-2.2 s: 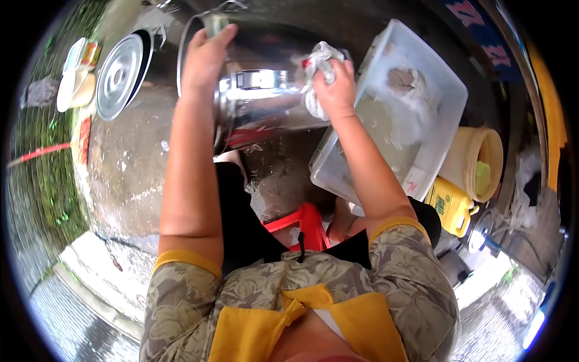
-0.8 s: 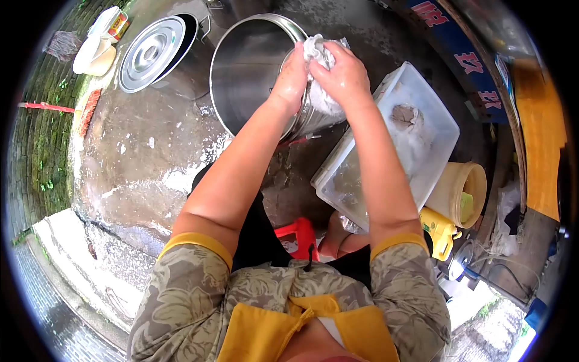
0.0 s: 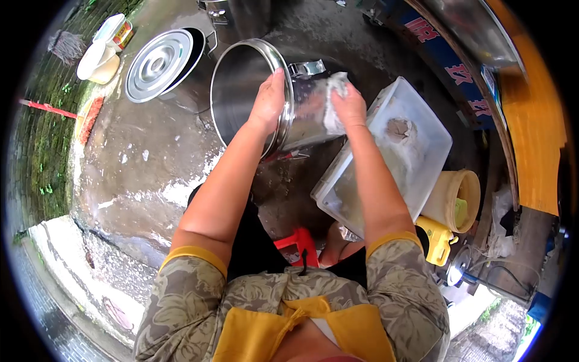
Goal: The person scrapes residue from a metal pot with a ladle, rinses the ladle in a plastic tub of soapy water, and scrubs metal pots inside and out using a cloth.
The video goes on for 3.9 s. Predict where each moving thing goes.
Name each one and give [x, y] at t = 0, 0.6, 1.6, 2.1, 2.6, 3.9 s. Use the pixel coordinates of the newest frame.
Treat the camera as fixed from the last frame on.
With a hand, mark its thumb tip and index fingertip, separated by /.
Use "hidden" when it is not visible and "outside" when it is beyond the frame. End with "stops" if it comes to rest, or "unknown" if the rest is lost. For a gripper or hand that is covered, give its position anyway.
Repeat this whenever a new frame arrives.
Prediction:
large steel pot with latches: [282, 100] [289, 93] [294, 92] [303, 100] [312, 97] [289, 111]
white cleaning cloth: [336, 101] [318, 91] [322, 90] [315, 86] [357, 123] [312, 96]
left hand: [280, 69]/[295, 75] [289, 69]/[296, 73] [270, 62]/[270, 73] [268, 62]/[267, 77] [305, 66]/[284, 67] [286, 56]/[299, 68]
right hand: [328, 91]/[338, 83] [311, 97]/[316, 79] [314, 92]/[317, 76] [312, 86]/[318, 74] [362, 114]/[369, 112] [301, 77]/[315, 60]

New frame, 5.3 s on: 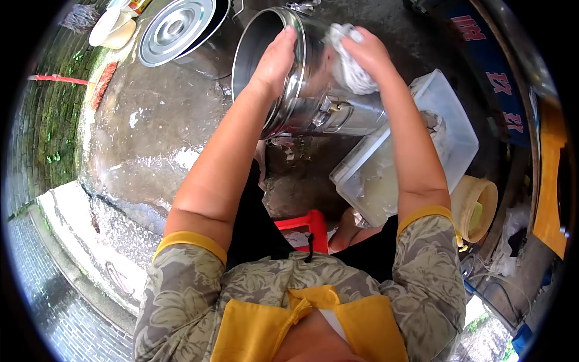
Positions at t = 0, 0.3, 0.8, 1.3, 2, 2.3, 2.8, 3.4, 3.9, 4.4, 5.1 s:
large steel pot with latches: [306, 80] [309, 70] [301, 71] [331, 69] [327, 93] [320, 94] [316, 89] [326, 90] [340, 100] [338, 94] [358, 101]
white cleaning cloth: [349, 62] [318, 59] [353, 75] [377, 63] [345, 83] [326, 80] [378, 114] [386, 86] [356, 82] [381, 91] [393, 167]
left hand: [294, 27]/[307, 31] [288, 13]/[311, 18] [312, 17]/[330, 21] [361, 101]/[358, 88] [338, 23]/[363, 51] [322, 8]/[355, 36] [321, 30]/[311, 28] [344, 43]/[324, 32] [322, 36]/[308, 28] [324, 27]/[291, 17] [359, 34]/[342, 30]
right hand: [344, 40]/[351, 31] [307, 57]/[319, 38] [347, 80]/[355, 58] [377, 39]/[385, 39] [333, 80]/[348, 59] [334, 112]/[319, 95] [379, 111]/[387, 101] [378, 72]/[373, 57] [359, 72]/[373, 60] [388, 75]/[393, 78] [393, 158]/[401, 158]

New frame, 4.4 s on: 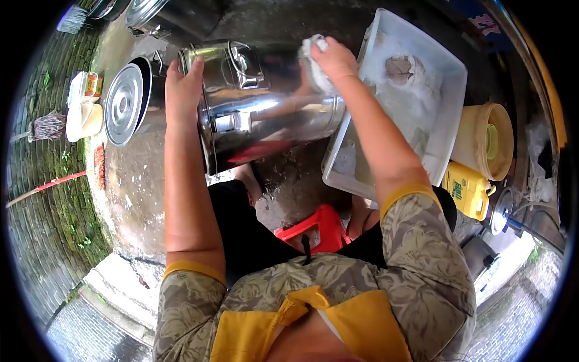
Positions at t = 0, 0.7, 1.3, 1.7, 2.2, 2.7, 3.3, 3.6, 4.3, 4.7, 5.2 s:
large steel pot with latches: [261, 100] [283, 95] [279, 94] [246, 102] [229, 109] [219, 103] [233, 99] [230, 99] [229, 98] [242, 107] [234, 107]
white cleaning cloth: [316, 65] [383, 131] [380, 91] [301, 67] [220, 54] [270, 55] [278, 92] [273, 67] [344, 56] [296, 100] [271, 97]
left hand: [201, 55]/[180, 60] [236, 36]/[225, 41] [236, 38]/[227, 44] [210, 50]/[208, 55] [211, 49]/[222, 36] [224, 57]/[222, 43] [248, 48]/[221, 40] [247, 47]/[221, 37] [244, 44]/[206, 42] [252, 86]/[244, 62] [242, 83]/[234, 58]
right hand: [311, 47]/[323, 45] [379, 122]/[388, 118] [396, 84]/[381, 73] [297, 62]/[304, 46] [194, 47]/[205, 26] [286, 71]/[274, 52] [286, 96]/[284, 66] [296, 87]/[283, 66] [345, 39]/[349, 20] [291, 88]/[294, 74] [285, 80]/[285, 60]

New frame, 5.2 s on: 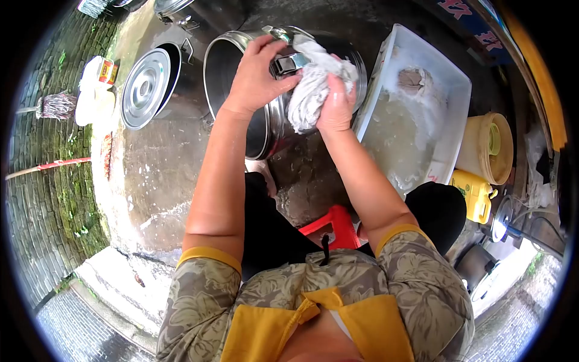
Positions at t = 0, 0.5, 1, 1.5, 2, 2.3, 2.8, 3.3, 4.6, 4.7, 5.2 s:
large steel pot with latches: [280, 91] [284, 91] [285, 92] [287, 88] [286, 85] [299, 84] [316, 76] [301, 83] [276, 90] [279, 86] [288, 84]
white cleaning cloth: [316, 86] [374, 77] [313, 87] [289, 96] [354, 82] [319, 83] [316, 99] [358, 89] [320, 71] [335, 67] [311, 64]
left hand: [291, 69]/[286, 46] [293, 77]/[288, 58] [280, 85]/[275, 61] [271, 84]/[267, 64] [267, 82]/[262, 65] [293, 67]/[282, 53] [335, 54]/[325, 23] [306, 118]/[309, 95] [224, 64]/[227, 66] [223, 62]/[228, 64] [240, 42]/[238, 50]
right hand: [330, 72]/[330, 55] [395, 65]/[387, 47] [313, 87]/[312, 65] [288, 92]/[292, 64] [351, 70]/[364, 67] [319, 73]/[334, 62] [316, 97]/[326, 74] [358, 76]/[368, 71] [316, 56]/[328, 47] [330, 50]/[340, 44] [317, 53]/[327, 44]

